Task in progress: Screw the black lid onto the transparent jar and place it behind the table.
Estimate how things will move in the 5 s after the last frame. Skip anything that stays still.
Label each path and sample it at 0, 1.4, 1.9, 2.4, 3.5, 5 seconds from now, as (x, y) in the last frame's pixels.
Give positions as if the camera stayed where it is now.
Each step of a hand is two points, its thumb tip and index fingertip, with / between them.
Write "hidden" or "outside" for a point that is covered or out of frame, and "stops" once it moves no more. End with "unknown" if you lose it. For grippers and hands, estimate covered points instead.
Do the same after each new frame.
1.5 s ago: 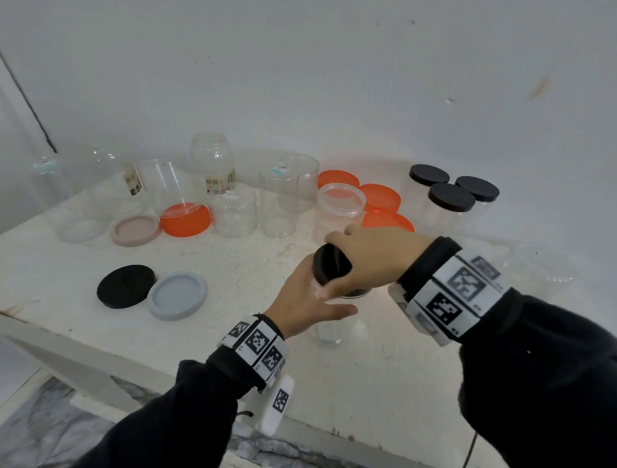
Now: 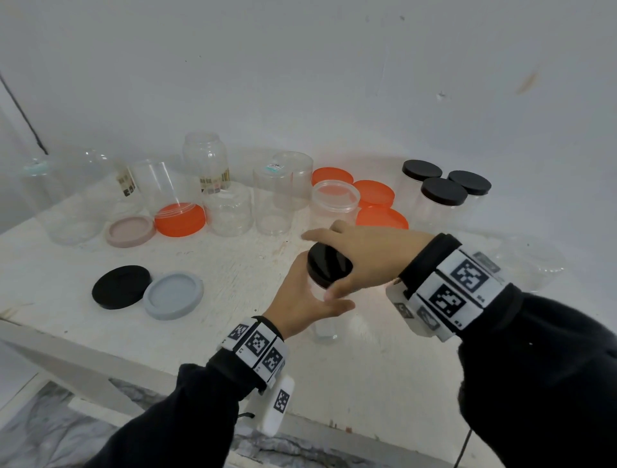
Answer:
black lid: (333, 266) (331, 271) (329, 273) (330, 269) (552, 231) (493, 204)
tall transparent jar: (328, 311) (327, 312) (326, 313) (323, 310) (530, 261) (490, 240)
wide jar with orange lid: hidden hidden (413, 257) (413, 257) (441, 265) (451, 266)
left hand: (353, 303)/(330, 253) (354, 302)/(327, 250) (351, 306)/(330, 253) (351, 306)/(333, 257) (463, 276)/(444, 243) (465, 273)/(446, 244)
right hand: (322, 296)/(305, 240) (325, 289)/(297, 252) (305, 284)/(296, 246) (304, 278)/(303, 241) (532, 236)/(541, 206) (498, 218)/(505, 189)

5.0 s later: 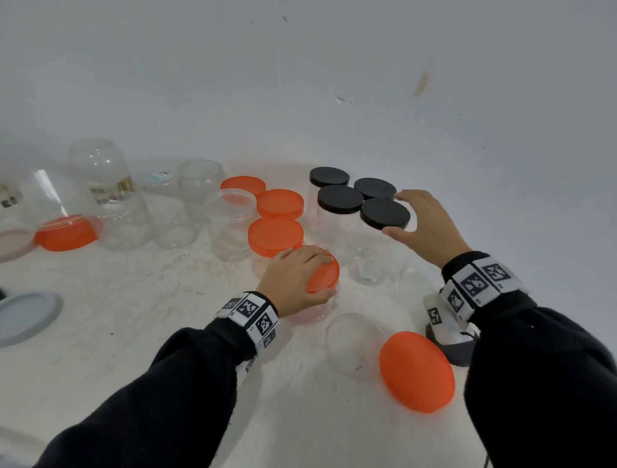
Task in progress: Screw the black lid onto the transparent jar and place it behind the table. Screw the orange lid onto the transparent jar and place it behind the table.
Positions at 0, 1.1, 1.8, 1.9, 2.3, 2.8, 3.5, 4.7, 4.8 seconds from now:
orange lid: (416, 371) (416, 371) (422, 374) (423, 377) (426, 378) (372, 312) (114, 281) (140, 269) (158, 274)
short transparent jar: (420, 280) (429, 278) (461, 267) (468, 268) (477, 286) (430, 237) (217, 243) (182, 310) (181, 314)
left hand: (336, 290)/(335, 256) (337, 290)/(334, 257) (419, 380)/(427, 326) (421, 410)/(439, 344) (419, 418)/(444, 359) (383, 372)/(394, 278) (121, 317)/(139, 252) (141, 303)/(168, 245) (157, 308)/(186, 251)
right hand: (384, 227)/(394, 196) (408, 284)/(420, 239) (452, 295)/(481, 235) (455, 296)/(488, 234) (463, 311)/(509, 261) (417, 259)/(469, 215) (203, 276)/(246, 228) (171, 333)/(202, 279) (170, 336)/(199, 281)

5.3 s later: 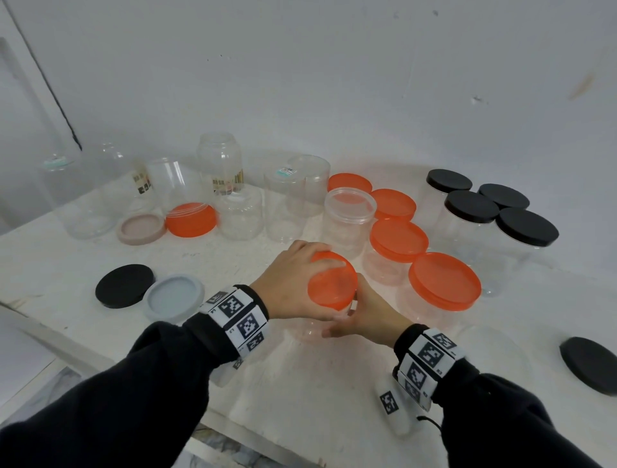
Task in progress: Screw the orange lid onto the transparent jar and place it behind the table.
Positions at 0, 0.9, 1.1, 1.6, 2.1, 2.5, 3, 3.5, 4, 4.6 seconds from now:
orange lid: (331, 281) (313, 290) (314, 293) (317, 294) (314, 294) stops
short transparent jar: (324, 314) (312, 319) (315, 323) stops
left hand: (344, 315)/(348, 262) (316, 329)/(307, 264) (315, 328)/(308, 262) (315, 328)/(310, 264) (313, 328)/(310, 263) (313, 329)/(315, 268) (314, 329)/(309, 266) stops
right hand: (319, 331)/(334, 274) (313, 324)/(293, 253) (323, 320)/(284, 262) (327, 322)/(283, 271) (332, 322)/(282, 273) (336, 319)/(282, 279) (315, 324)/(284, 268) (318, 323)/(277, 272) (313, 321)/(280, 272) (290, 310)/(287, 258)

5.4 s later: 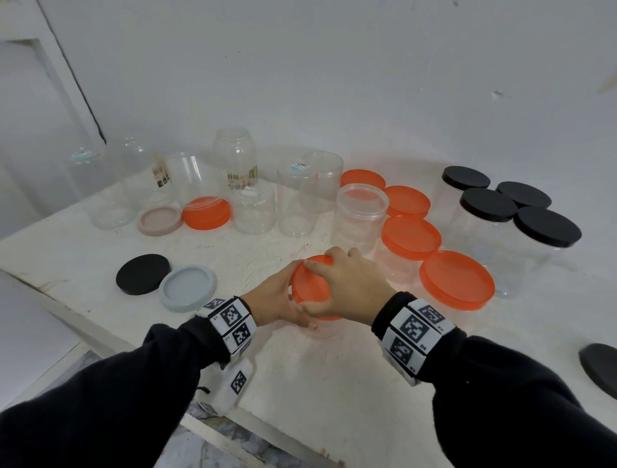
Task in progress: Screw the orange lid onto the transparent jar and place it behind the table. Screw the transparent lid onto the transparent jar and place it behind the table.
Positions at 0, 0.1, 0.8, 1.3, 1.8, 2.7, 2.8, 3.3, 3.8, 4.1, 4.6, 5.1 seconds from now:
wide jar with orange lid: (452, 289) (452, 289) (452, 289) (452, 289) (472, 289) (455, 288) stops
orange lid: (319, 288) (319, 287) (371, 271) (382, 264) (390, 267) stops
short transparent jar: (322, 323) (322, 322) (362, 305) (373, 297) (382, 295) stops
transparent lid: hidden hidden (512, 346) (512, 346) (513, 360) (514, 380) (507, 390) (384, 390) (269, 339) (227, 295) (162, 242) (53, 228)
black lid: (601, 369) (601, 369) (601, 369) (601, 369) (601, 369) (599, 379) (585, 384) (454, 382) (344, 341) (310, 306) (307, 285) (307, 285)
left hand: (317, 325)/(318, 264) (316, 325)/(317, 263) (356, 292)/(355, 259) (373, 282)/(368, 252) (430, 293)/(433, 258) (511, 411)/(537, 359) (501, 422)/(529, 366) (383, 428)/(404, 356) (278, 374)/(281, 300) (234, 324)/(241, 259) (167, 269)/(181, 217) (66, 247)/(69, 194)
right hand: (298, 303)/(304, 259) (298, 303)/(304, 259) (369, 306)/(369, 293) (387, 299)/(383, 276) (467, 305)/(461, 294) (584, 390)/(572, 348) (569, 400)/(555, 351) (453, 408)/(421, 356) (349, 357)/(319, 325) (315, 320)/(294, 292) (245, 250)/(244, 233) (163, 177)/(166, 154)

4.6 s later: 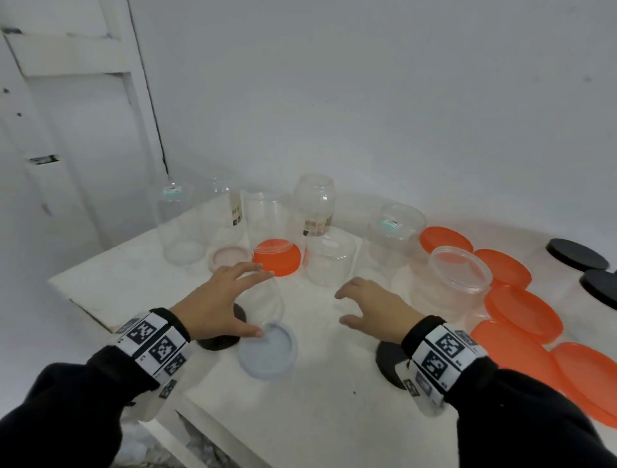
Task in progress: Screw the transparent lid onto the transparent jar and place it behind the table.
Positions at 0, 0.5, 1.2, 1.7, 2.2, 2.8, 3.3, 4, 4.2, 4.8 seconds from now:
transparent lid: (258, 300) (150, 274) (114, 259) (122, 259) (177, 254) (242, 287) (277, 300) (336, 350) (344, 357) (346, 344)
wide transparent jar: (271, 222) (272, 223) (276, 226) (268, 219) (287, 225) (339, 288) (341, 328) (357, 374) (356, 380) (347, 374)
left hand: (265, 334)/(276, 271) (163, 297)/(167, 236) (130, 281)/(132, 223) (135, 280)/(140, 220) (188, 285)/(196, 220) (253, 325)/(263, 253) (290, 344)/(294, 258) (341, 401)/(353, 309) (345, 400)/(359, 316) (341, 387)/(367, 318)
right hand: (337, 314)/(331, 291) (249, 221)/(251, 196) (244, 223)/(251, 186) (233, 229)/(236, 175) (286, 245)/(274, 183) (331, 317)/(371, 286) (323, 368)/(368, 329) (326, 407)/(375, 350) (327, 408)/(373, 354) (310, 392)/(357, 339)

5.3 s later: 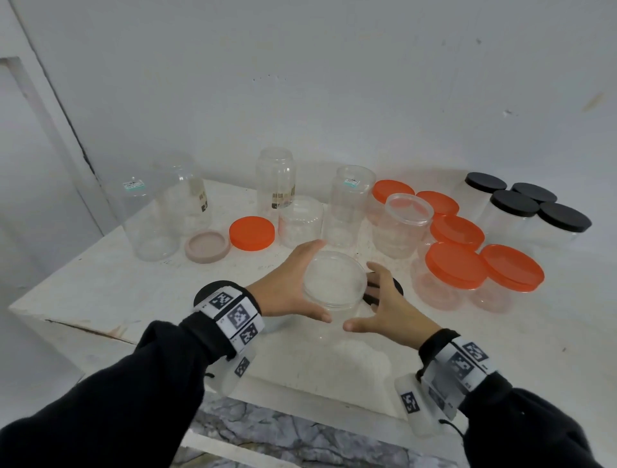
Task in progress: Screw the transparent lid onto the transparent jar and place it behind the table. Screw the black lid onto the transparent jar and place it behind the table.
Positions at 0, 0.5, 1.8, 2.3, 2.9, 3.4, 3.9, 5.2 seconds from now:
transparent lid: (335, 278) (332, 279) (331, 276) (330, 276) (341, 270) (348, 234) (371, 221) (391, 223)
black lid: (385, 291) (385, 291) (385, 291) (385, 291) (385, 291) (385, 291) (385, 291) (395, 307)
wide transparent jar: (333, 311) (330, 311) (330, 308) (331, 310) (338, 300) (346, 262) (368, 249) (386, 248)
left hand: (332, 319)/(324, 241) (335, 310)/(334, 255) (334, 310)/(332, 256) (337, 310)/(335, 256) (335, 295)/(330, 255) (342, 237)/(331, 224) (365, 225)/(354, 213) (391, 327)/(402, 296)
right hand: (337, 327)/(364, 260) (336, 306)/(310, 252) (322, 300)/(312, 247) (316, 291)/(311, 251) (335, 295)/(342, 259) (357, 255)/(354, 242) (381, 239)/(376, 228) (402, 240)/(400, 230)

